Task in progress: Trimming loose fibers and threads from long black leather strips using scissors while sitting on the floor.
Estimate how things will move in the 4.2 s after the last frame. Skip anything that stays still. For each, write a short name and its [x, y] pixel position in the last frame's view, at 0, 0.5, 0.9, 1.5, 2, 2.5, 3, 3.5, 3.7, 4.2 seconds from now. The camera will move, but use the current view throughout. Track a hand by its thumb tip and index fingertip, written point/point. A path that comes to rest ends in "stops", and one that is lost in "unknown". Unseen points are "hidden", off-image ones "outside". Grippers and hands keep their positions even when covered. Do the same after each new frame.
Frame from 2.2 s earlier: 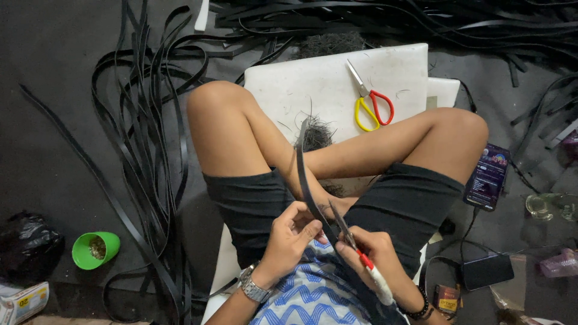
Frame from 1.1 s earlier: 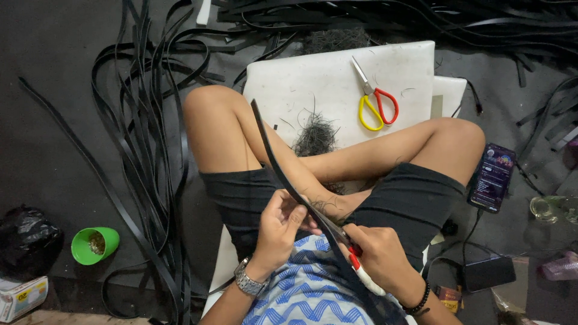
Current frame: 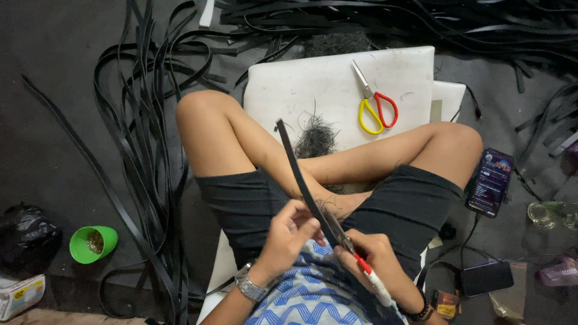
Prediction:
red and white handled scissors: [352, 253] [348, 255] [350, 253] [354, 249] [352, 256] [347, 250] [358, 244] [368, 251] [351, 257] [343, 252]
long black leather strip: [318, 217] [313, 217] [315, 221] [322, 222] [315, 222] [323, 233] [329, 234] [321, 230] [326, 245] [330, 252]
left hand: [314, 221]/[315, 213] [305, 212]/[303, 206] [308, 217]/[305, 213] [320, 227]/[318, 223] [291, 200]/[289, 197] [311, 217]/[308, 215] [317, 224]/[316, 222] [281, 193]/[281, 192] [294, 203]/[292, 200] [305, 217]/[302, 217]
right hand: [336, 253]/[339, 255] [334, 250]/[339, 237] [339, 248]/[347, 246] [336, 247]/[338, 252] [339, 254]/[342, 248] [336, 245]/[342, 239] [339, 240]/[343, 251] [350, 249]/[349, 256] [339, 258]/[342, 249] [332, 246]/[338, 237]

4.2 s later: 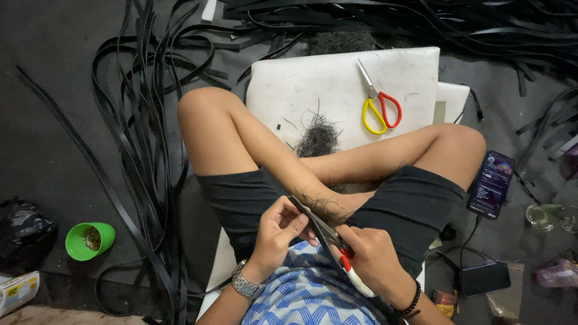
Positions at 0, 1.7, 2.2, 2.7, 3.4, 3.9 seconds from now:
red and white handled scissors: [342, 253] [397, 226] stops
long black leather strip: [331, 253] [273, 210] hidden hidden hidden hidden
left hand: [305, 217]/[302, 218] [90, 124]/[97, 124] unknown
right hand: [332, 247]/[338, 237] [426, 300]/[416, 295] unknown

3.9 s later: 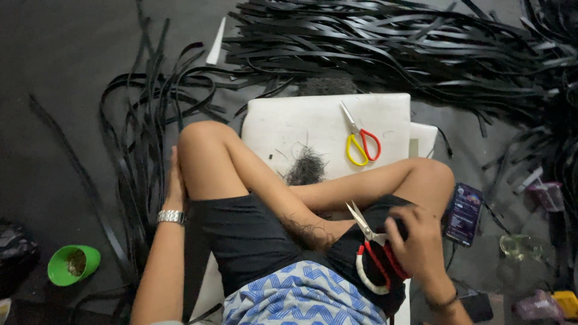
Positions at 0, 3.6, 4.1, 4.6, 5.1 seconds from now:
red and white handled scissors: [375, 248] [375, 248] [375, 248] [375, 248] [417, 246]
long black leather strip: hidden [289, 97] [258, 112] [244, 134] [253, 138]
left hand: [176, 156]/[184, 149] outside [301, 212]/[303, 210] [303, 224]/[301, 222] [292, 225]/[295, 217]
right hand: [390, 224]/[393, 211] [313, 209]/[299, 211] [305, 168]/[289, 161] [343, 225]/[335, 209] [413, 264]/[429, 235]

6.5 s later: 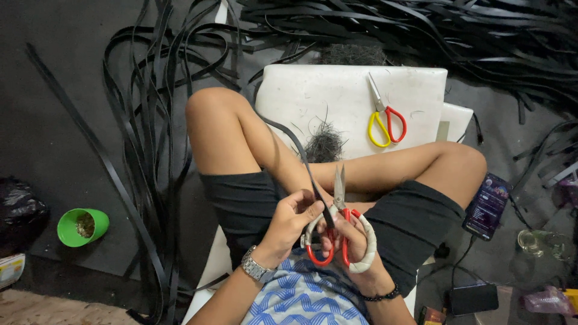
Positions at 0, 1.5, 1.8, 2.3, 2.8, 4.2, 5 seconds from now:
red and white handled scissors: [340, 224] [352, 265] [352, 264] [356, 257] [349, 266] [355, 256] [346, 266]
long black leather strip: [271, 124] [290, 127] [298, 131] [289, 137] [284, 138] [290, 144] [298, 149]
left hand: [320, 206]/[323, 206] [324, 228]/[317, 203] [329, 236]/[324, 210] [329, 237]/[329, 214] [311, 217]/[306, 200] [322, 228]/[324, 217] [318, 226]/[315, 214]
right hand: [337, 217]/[325, 214] [340, 257]/[346, 249] [345, 259]/[346, 249] [342, 251]/[340, 248] [340, 261]/[341, 250] [339, 253]/[342, 256] [337, 259]/[343, 255]

